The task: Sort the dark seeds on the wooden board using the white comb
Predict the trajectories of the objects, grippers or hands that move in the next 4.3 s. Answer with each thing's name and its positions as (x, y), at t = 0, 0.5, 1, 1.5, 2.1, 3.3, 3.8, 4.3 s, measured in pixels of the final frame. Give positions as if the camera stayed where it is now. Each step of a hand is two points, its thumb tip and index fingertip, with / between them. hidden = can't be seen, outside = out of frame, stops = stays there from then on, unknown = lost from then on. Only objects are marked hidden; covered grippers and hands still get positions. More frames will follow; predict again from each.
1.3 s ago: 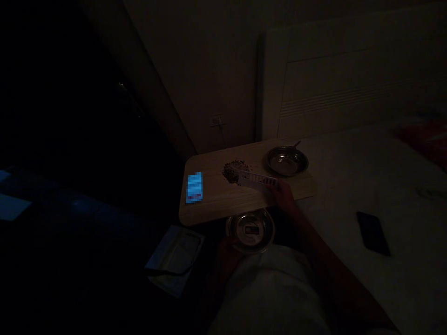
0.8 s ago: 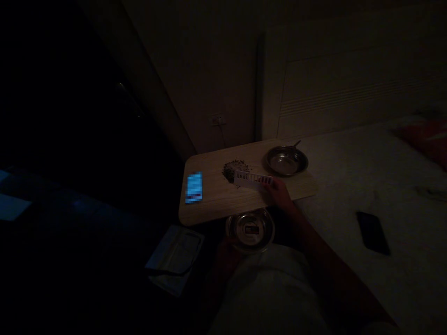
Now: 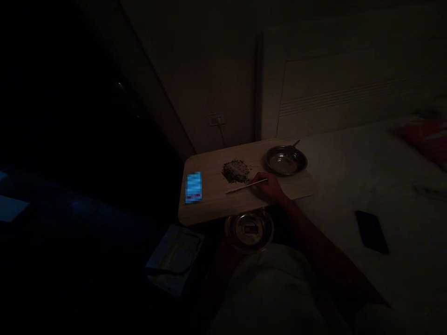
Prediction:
white comb: (247, 186) (248, 188) (248, 188) (249, 188) (249, 189) (253, 195) (256, 214) (270, 181)
right hand: (255, 184)/(254, 185) (256, 185)/(254, 186) (256, 186)/(255, 186) (256, 186)/(255, 186) (256, 186)/(255, 187) (257, 191)/(257, 191) (261, 206)/(261, 207) (280, 184)/(280, 182)

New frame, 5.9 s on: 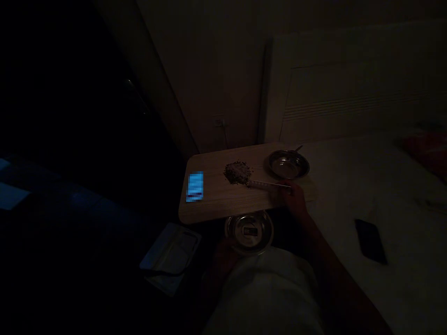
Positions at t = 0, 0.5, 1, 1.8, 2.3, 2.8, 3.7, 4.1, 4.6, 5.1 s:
white comb: (268, 186) (268, 186) (267, 187) (266, 187) (269, 193) (266, 191) (261, 201) (267, 213) (267, 188) (264, 189)
left hand: (237, 243)/(235, 237) (237, 239)/(238, 229) (237, 240)/(239, 231) (237, 240)/(240, 231) (236, 239)/(239, 229) stops
right hand: (279, 188)/(276, 187) (278, 189)/(277, 187) (275, 191)/(274, 190) (276, 193)/(274, 191) (278, 196)/(277, 195) (275, 195)/(273, 193) (270, 201)/(268, 201) (272, 207)/(272, 209) (277, 192)/(275, 189) (274, 194)/(270, 191)

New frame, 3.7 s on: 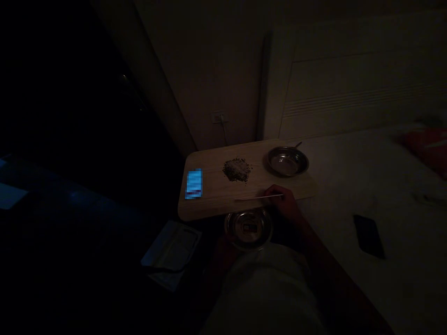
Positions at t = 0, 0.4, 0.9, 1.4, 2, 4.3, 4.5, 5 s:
white comb: (260, 197) (266, 209) (266, 184) (263, 186) (262, 190) (275, 181) stops
right hand: (269, 198)/(267, 198) (271, 204)/(271, 205) (277, 188)/(275, 185) (274, 190)/(270, 188) (273, 194)/(267, 191) (283, 188)/(283, 184) stops

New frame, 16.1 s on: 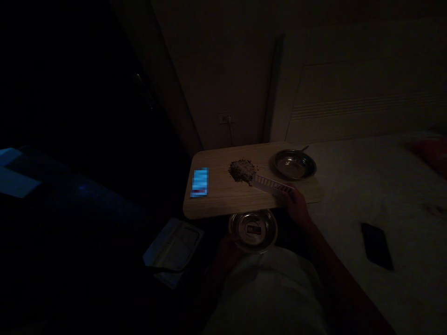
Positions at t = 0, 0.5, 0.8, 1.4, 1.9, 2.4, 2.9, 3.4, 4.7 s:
white comb: (272, 187) (273, 185) (262, 184) (262, 187) (257, 189) (260, 203) (269, 187) (265, 188) (276, 179)
right hand: (282, 191)/(279, 188) (281, 189)/(279, 187) (274, 186)/(270, 184) (272, 190)/(268, 189) (269, 192)/(264, 191) (273, 203)/(268, 203) (281, 190)/(277, 186) (276, 191)/(271, 188) (285, 185)/(284, 181)

